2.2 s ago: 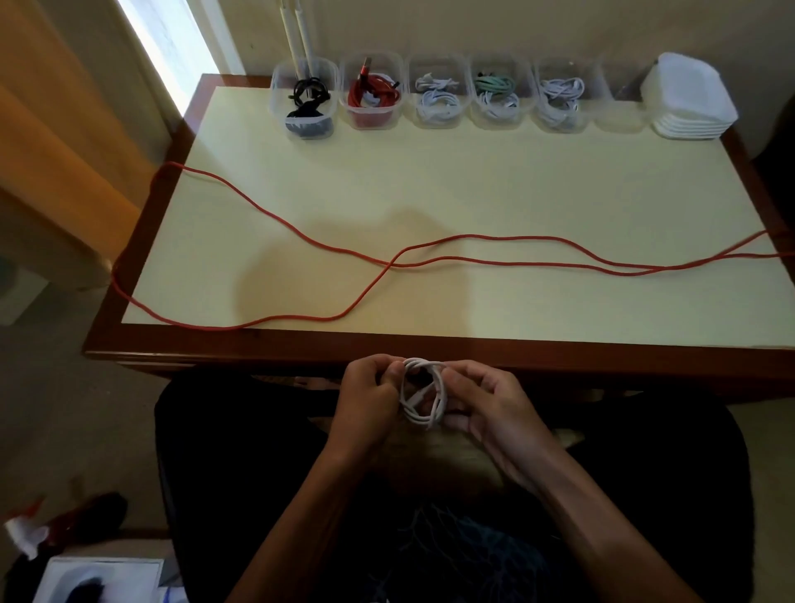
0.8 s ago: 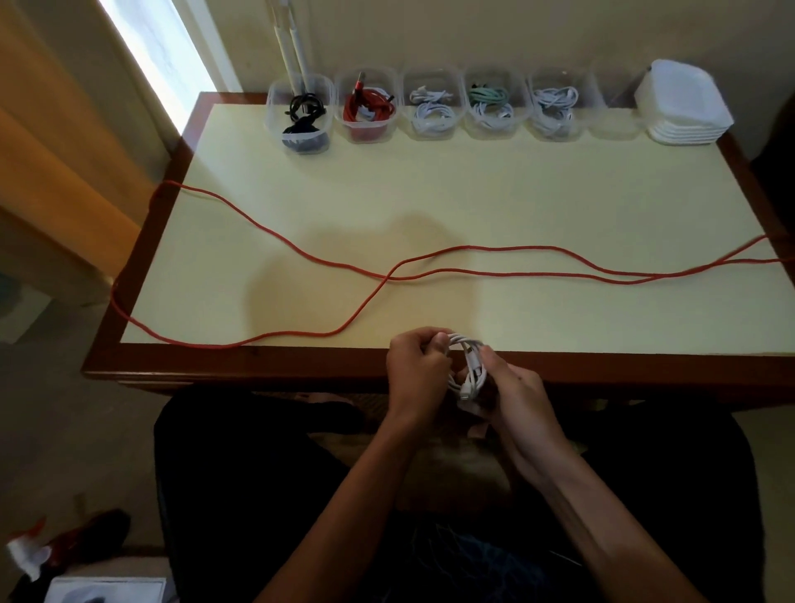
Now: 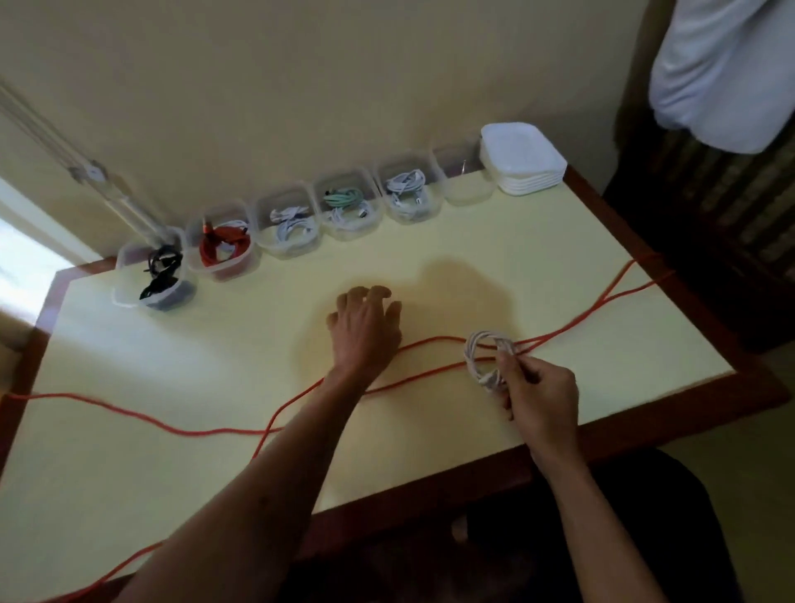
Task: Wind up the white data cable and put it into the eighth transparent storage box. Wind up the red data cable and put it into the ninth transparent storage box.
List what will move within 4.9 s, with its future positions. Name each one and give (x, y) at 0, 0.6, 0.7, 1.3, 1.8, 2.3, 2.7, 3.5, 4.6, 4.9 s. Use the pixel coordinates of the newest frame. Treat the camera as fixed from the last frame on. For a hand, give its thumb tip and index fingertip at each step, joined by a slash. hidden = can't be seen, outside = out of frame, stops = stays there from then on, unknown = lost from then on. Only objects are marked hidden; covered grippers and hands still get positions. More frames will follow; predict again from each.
white data cable: (488, 358) (466, 166) (461, 158) (466, 183) stops
long red data cable: (298, 404) (298, 404) (298, 404) (298, 404) (410, 379) (378, 375) (326, 397) (289, 440) (279, 442) (315, 424)
left hand: (394, 304)/(385, 294) (405, 295)/(385, 284) (406, 296)/(386, 286) (405, 296)/(385, 287) (402, 294)/(386, 288) (361, 381)/(353, 381) (168, 461)/(157, 486) (115, 601)/(138, 590) outside outside
right hand: (503, 349)/(496, 386) (479, 156)/(487, 163) (475, 146)/(478, 147) (469, 142)/(468, 147) (486, 354)/(485, 347) (477, 355)/(477, 357) (464, 391)/(453, 364) (309, 480)/(281, 428) (255, 509)/(236, 463) (217, 576)/(252, 559)

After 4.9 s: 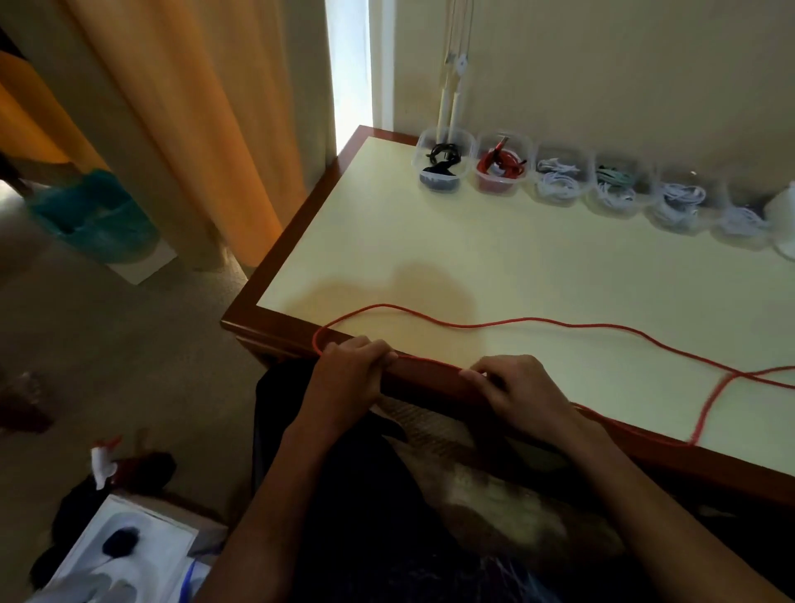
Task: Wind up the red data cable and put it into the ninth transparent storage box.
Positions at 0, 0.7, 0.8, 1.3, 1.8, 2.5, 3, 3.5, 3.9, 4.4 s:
long red data cable: (497, 336) (513, 337) (517, 337) (524, 340) (531, 338) (533, 345) (525, 361) (516, 361) (529, 365) (501, 358)
left hand: (387, 355)/(387, 362) (424, 341)/(427, 339) (485, 366)/(484, 362) (494, 376)/(498, 378) (463, 362)/(471, 362) (512, 390)/(518, 375) (459, 369)/(466, 370) (451, 345)/(453, 354) (479, 357)/(473, 343) (505, 395)/(525, 408)
right hand: (461, 372)/(465, 383) (549, 373)/(542, 370) (534, 369)/(527, 367) (543, 380)/(536, 377) (578, 386)/(571, 380) (555, 389)/(548, 383) (569, 390)/(566, 392) (619, 385)/(614, 384) (607, 380)/(597, 389) (511, 437)/(505, 411)

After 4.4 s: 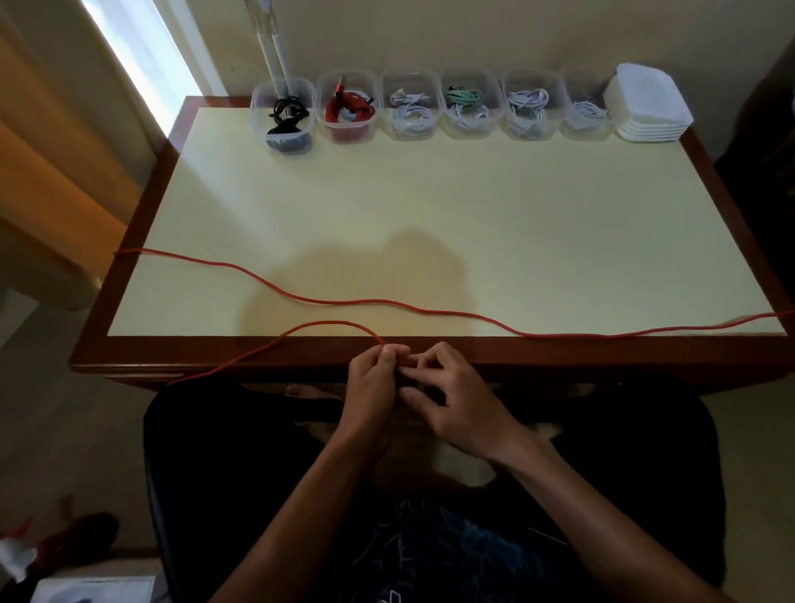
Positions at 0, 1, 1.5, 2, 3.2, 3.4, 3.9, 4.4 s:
long red data cable: (385, 311) (376, 305) (448, 329) (404, 316) (383, 301) (370, 310) (428, 322) (387, 304)
left hand: (391, 347)/(414, 353) (326, 281)/(336, 262) (449, 340)/(469, 368) (366, 298)/(365, 287) (354, 266)/(371, 251) (345, 270)/(361, 268) (425, 303)/(439, 351) (372, 272)/(390, 307)
right hand: (401, 387)/(395, 363) (441, 374)/(432, 388) (460, 310)/(459, 331) (425, 363)/(420, 376) (407, 327)/(400, 331) (409, 365)/(401, 373) (434, 313)/(432, 331) (394, 274)/(397, 302)

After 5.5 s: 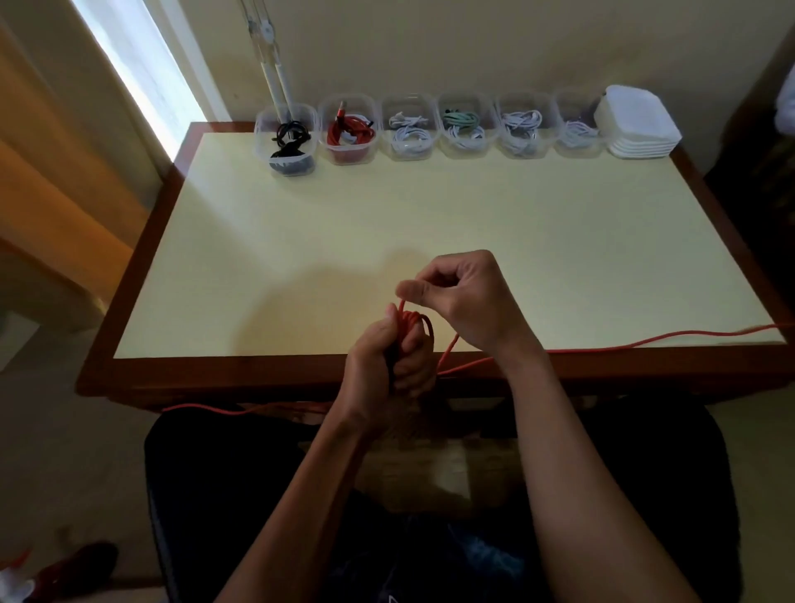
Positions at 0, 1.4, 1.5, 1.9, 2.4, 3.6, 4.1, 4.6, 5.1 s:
long red data cable: (414, 333) (451, 335) (443, 327) (345, 288) (447, 333) (377, 299) (450, 327) (374, 289) (360, 319)
left hand: (398, 300)/(410, 349) (442, 308)/(452, 348) (436, 299)/(438, 336) (316, 247)/(333, 254) (454, 325)/(461, 352) (386, 291)/(402, 307) (444, 294)/(460, 344) (348, 255)/(371, 255) (386, 319)/(395, 326)
right hand: (396, 285)/(410, 298) (452, 270)/(458, 303) (441, 266)/(445, 300) (426, 364)/(423, 385) (479, 304)/(482, 345) (430, 368)/(432, 388) (444, 285)/(460, 297) (420, 321)/(423, 344) (435, 371)/(423, 376)

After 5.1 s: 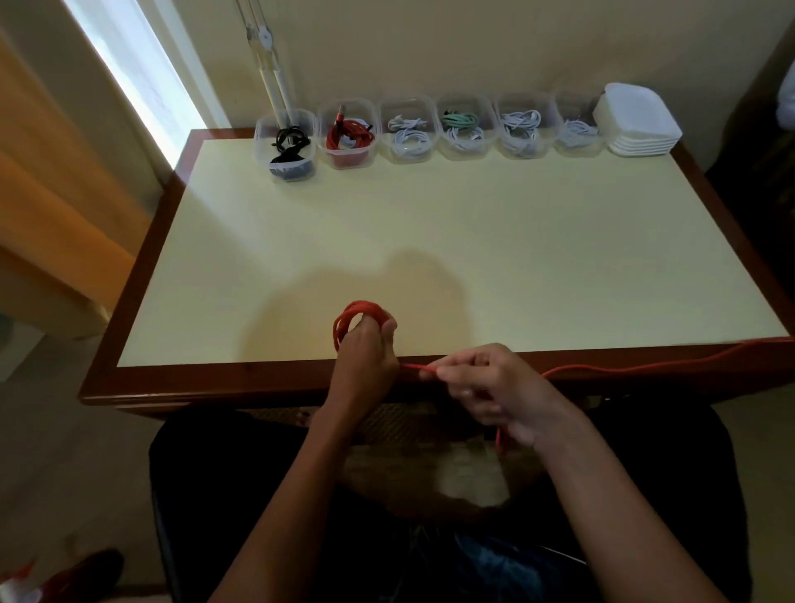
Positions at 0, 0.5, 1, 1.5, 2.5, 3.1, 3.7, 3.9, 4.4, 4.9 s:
long red data cable: (361, 323) (422, 355) (345, 324) (426, 371) (429, 367) (351, 322) (423, 364) (401, 336) (352, 298) (432, 343)
left hand: (387, 323)/(396, 330) (424, 334)/(423, 371) (336, 294)/(353, 302) (422, 327)/(439, 383) (421, 316)/(440, 382) (338, 288)/(358, 300) (427, 314)/(425, 374) (374, 289)/(390, 327) (352, 270)/(368, 281) (433, 304)/(446, 357)
right hand: (437, 375)/(425, 380) (428, 314)/(432, 342) (409, 377)/(418, 404) (417, 341)/(439, 348) (417, 340)/(445, 330) (410, 363)/(410, 370) (424, 339)/(451, 337) (439, 327)/(438, 341) (413, 352)/(409, 358) (417, 337)/(439, 321)

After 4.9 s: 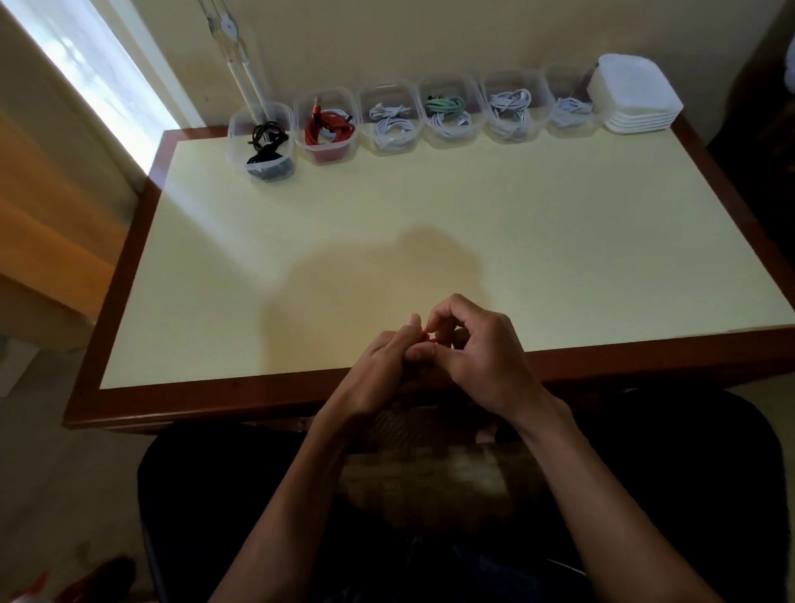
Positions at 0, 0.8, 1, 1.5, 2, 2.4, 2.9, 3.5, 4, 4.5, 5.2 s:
long red data cable: (420, 354) (415, 377) (420, 365) (410, 359) (379, 347) (388, 337) (399, 334) (409, 351) (408, 356) (388, 340) (372, 340)
left hand: (418, 313)/(436, 366) (379, 305)/(400, 364) (406, 312)/(426, 362) (392, 322)/(415, 339) (360, 305)/(361, 337) (367, 294)/(373, 325) (384, 296)/(395, 324) (378, 310)/(394, 345) (391, 320)/(411, 349) (364, 314)/(375, 331) (355, 303)/(353, 315)
right hand: (402, 350)/(426, 331) (405, 338)/(430, 366) (431, 322)/(442, 357) (432, 305)/(435, 317) (421, 319)/(417, 288) (414, 308)/(390, 312) (417, 311)/(412, 303) (420, 325)/(414, 322) (404, 347)/(419, 311) (410, 329)/(405, 356) (458, 326)/(457, 356)

